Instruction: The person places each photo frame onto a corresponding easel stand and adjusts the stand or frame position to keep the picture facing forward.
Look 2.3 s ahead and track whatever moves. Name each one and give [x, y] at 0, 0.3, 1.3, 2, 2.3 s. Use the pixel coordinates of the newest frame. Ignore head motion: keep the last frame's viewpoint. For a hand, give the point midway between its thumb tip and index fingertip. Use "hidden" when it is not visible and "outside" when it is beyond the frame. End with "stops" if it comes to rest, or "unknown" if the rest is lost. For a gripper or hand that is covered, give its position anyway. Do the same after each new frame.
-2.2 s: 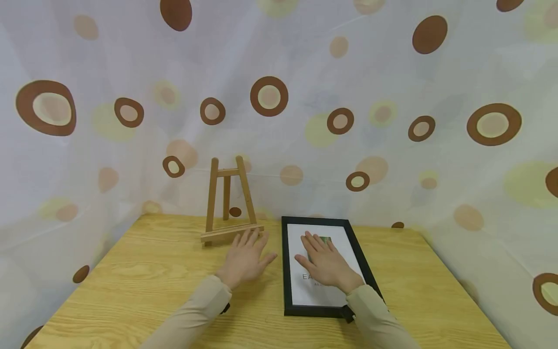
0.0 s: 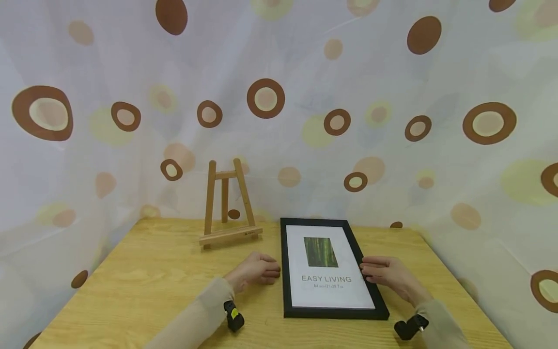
right hand: [365, 261] [375, 263] [375, 266] [376, 273] [376, 275]

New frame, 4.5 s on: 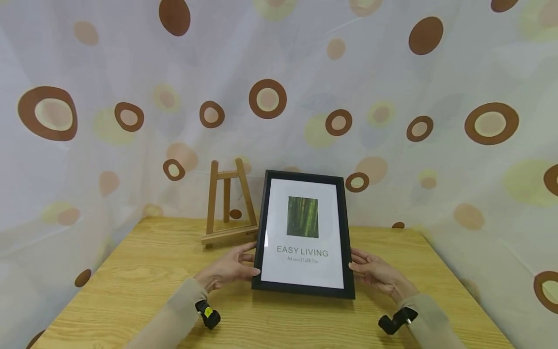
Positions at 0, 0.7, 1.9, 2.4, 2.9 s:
black photo frame: [303, 233] [295, 218] [269, 204] [257, 201] [247, 196]
left hand: [266, 254] [258, 246] [232, 238] [224, 237] [214, 237]
right hand: [353, 253] [343, 244] [316, 235] [308, 230] [298, 225]

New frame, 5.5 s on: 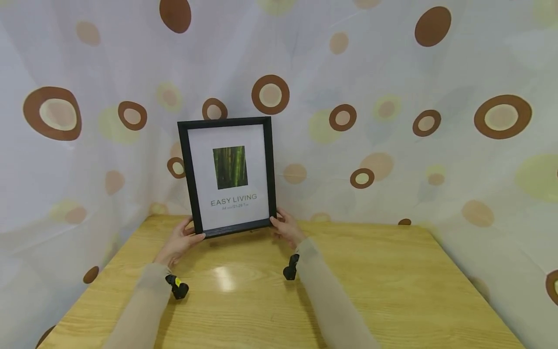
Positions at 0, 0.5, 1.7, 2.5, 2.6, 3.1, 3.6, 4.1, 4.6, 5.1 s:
black photo frame: [231, 177] [234, 180] [246, 184] [262, 184] [265, 184] [277, 185] [284, 185] [289, 182] stops
small wooden easel: [238, 236] [240, 239] [249, 245] [262, 246] [264, 246] [274, 247] [281, 246] [285, 244] stops
left hand: [212, 222] [213, 223] [223, 227] [234, 226] [237, 225] [246, 227] [253, 224] [257, 221] stops
right hand: [278, 211] [281, 217] [292, 224] [305, 229] [308, 229] [317, 230] [324, 230] [328, 228] stops

